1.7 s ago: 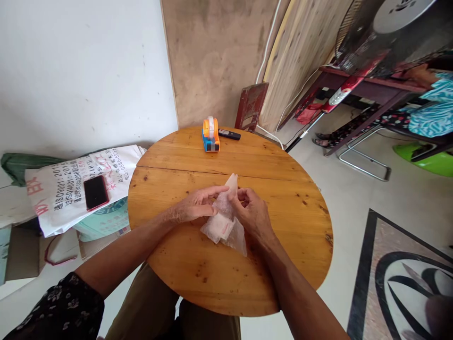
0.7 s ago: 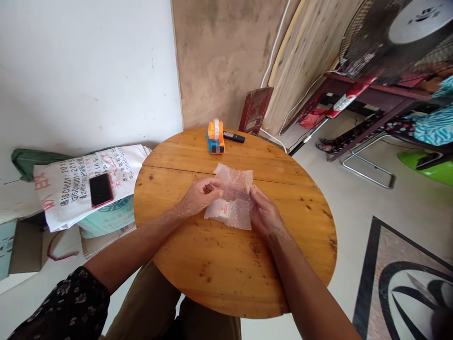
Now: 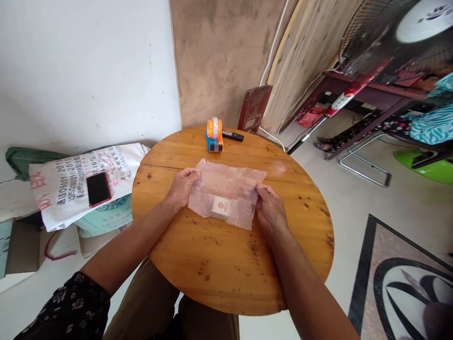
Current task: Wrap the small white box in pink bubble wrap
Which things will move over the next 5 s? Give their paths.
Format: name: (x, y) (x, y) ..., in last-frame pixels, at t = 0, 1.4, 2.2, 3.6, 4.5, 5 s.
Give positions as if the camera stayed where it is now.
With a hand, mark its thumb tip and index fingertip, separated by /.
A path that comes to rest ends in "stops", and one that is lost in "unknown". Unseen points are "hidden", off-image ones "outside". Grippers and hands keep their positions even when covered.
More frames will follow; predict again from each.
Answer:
pink bubble wrap sheet: (226, 193) (214, 200) (217, 217) (224, 209) (224, 205) (225, 206)
small white box with red logo: (221, 208) (223, 207) (220, 208) (283, 208) stops
left hand: (204, 173)/(197, 175) (212, 221)/(219, 227) (213, 198)/(216, 194) (221, 214)/(227, 204) (218, 221)/(219, 200) (218, 221)/(219, 199)
right hand: (257, 183)/(259, 192) (251, 202)/(238, 195) (232, 216)/(231, 198) (234, 198)/(228, 189) (241, 197)/(239, 188) (274, 203)/(281, 192)

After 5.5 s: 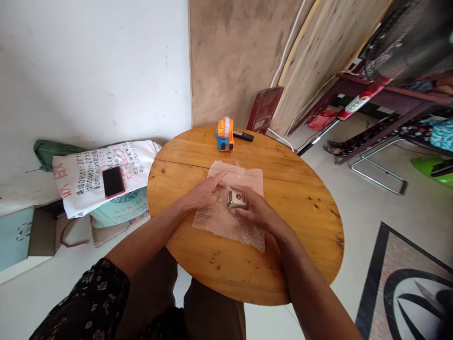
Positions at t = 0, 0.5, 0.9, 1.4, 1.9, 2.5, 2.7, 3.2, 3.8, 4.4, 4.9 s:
pink bubble wrap sheet: (231, 205) (231, 205) (231, 205) (230, 205) (230, 204) (234, 204) (234, 204) (238, 195) (237, 190) (237, 189) (240, 186)
left hand: (216, 195)/(229, 173) (214, 193)/(228, 174) (214, 193)/(228, 176) (214, 192)/(228, 177) (213, 192)/(228, 176) (217, 236)/(222, 226) (219, 228)/(220, 228) (223, 212)/(226, 213) (233, 196)/(230, 196) stops
right hand: (235, 207)/(231, 185) (237, 207)/(235, 191) (237, 209)/(234, 192) (238, 209)/(233, 192) (237, 209)/(232, 191) (236, 209)/(232, 190) (237, 208)/(233, 191) (249, 201)/(241, 187) (247, 199)/(251, 202) (247, 197)/(251, 200) (242, 201)/(237, 199)

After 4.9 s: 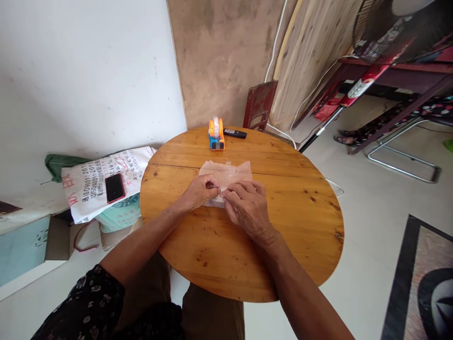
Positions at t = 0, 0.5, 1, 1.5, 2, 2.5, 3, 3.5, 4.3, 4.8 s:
pink bubble wrap sheet: (226, 182) (222, 184) (224, 184) (225, 183) (228, 183) (230, 183) (234, 182) (235, 187) (233, 184) (227, 180)
small white box with red logo: (219, 196) (218, 196) (218, 195) (218, 195) (218, 195) (220, 196) (225, 197) (227, 196) (228, 198) (228, 201)
left hand: (220, 191)/(216, 189) (203, 190)/(204, 185) (200, 196)/(194, 192) (208, 193)/(204, 193) unknown
right hand: (227, 196)/(223, 195) (224, 199)/(216, 192) (225, 198)/(215, 194) (225, 200)/(215, 193) (223, 201)/(215, 194) (223, 200)/(218, 192) (233, 203)/(224, 190) (253, 188)/(251, 182) (243, 196)/(254, 180) (230, 188)/(238, 177)

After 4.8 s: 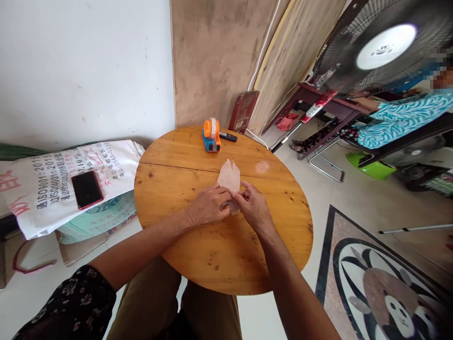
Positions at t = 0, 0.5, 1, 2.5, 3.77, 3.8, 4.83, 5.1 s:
pink bubble wrap sheet: (229, 184) (230, 183) (231, 183) (231, 193) (230, 187) stops
left hand: (225, 204)/(230, 204) (227, 205)/(232, 190) (228, 200)/(224, 200) (230, 205)/(234, 196) (231, 205)/(237, 200) (231, 205)/(237, 200) (230, 203)/(234, 196) (229, 202)/(231, 195)
right hand: (233, 192)/(237, 180) (233, 205)/(230, 185) (240, 206)/(230, 183) (233, 180)/(227, 179) (227, 170)/(234, 171) (226, 169)/(234, 170) (233, 164)/(238, 166) (238, 168)/(242, 172)

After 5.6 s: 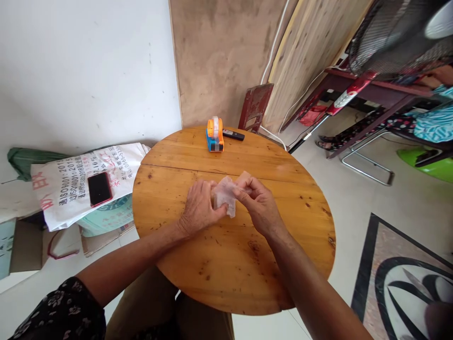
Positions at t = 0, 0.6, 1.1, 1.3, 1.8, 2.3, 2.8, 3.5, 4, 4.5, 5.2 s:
pink bubble wrap sheet: (224, 195) (223, 205) (224, 213) (225, 211) (221, 200) (223, 203) (222, 208) (223, 210) (219, 209) (216, 210) (213, 209)
small white box with red logo: (224, 201) (222, 206) (223, 210) (223, 209) (220, 203) (223, 206) (223, 213) (224, 213) (220, 209) (217, 209) (215, 208)
left hand: (223, 204)/(216, 188) (224, 204)/(221, 201) (221, 216)/(229, 193) (222, 211)/(230, 197) (221, 196)/(219, 198) (227, 205)/(232, 195) (225, 212)/(230, 201) (227, 209)/(228, 205) (221, 199)/(222, 203) (214, 201)/(220, 200) (215, 200)/(219, 201)
right hand: (233, 189)/(240, 194) (228, 216)/(233, 221) (226, 222)/(227, 223) (228, 218)/(230, 220) (222, 209)/(227, 182) (226, 203)/(229, 183) (233, 200)/(232, 190) (235, 192)/(230, 195) (228, 199)/(224, 200) (225, 202)/(217, 201) (224, 208)/(216, 201)

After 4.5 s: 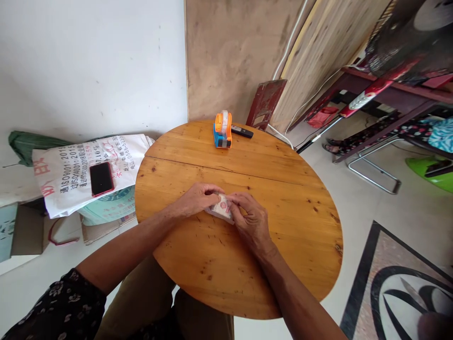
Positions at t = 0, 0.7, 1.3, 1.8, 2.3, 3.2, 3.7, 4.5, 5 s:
left hand: (220, 199)/(226, 198) (220, 197)/(225, 199) (220, 197)/(224, 198) (220, 197)/(224, 197) (220, 197)/(224, 197) (213, 182)/(215, 183) (212, 183)/(216, 181) (217, 189)/(220, 184) (224, 205)/(225, 180)
right hand: (231, 201)/(223, 200) (230, 207)/(222, 199) (226, 210)/(221, 201) (242, 202)/(235, 196) (228, 215)/(235, 186) unknown

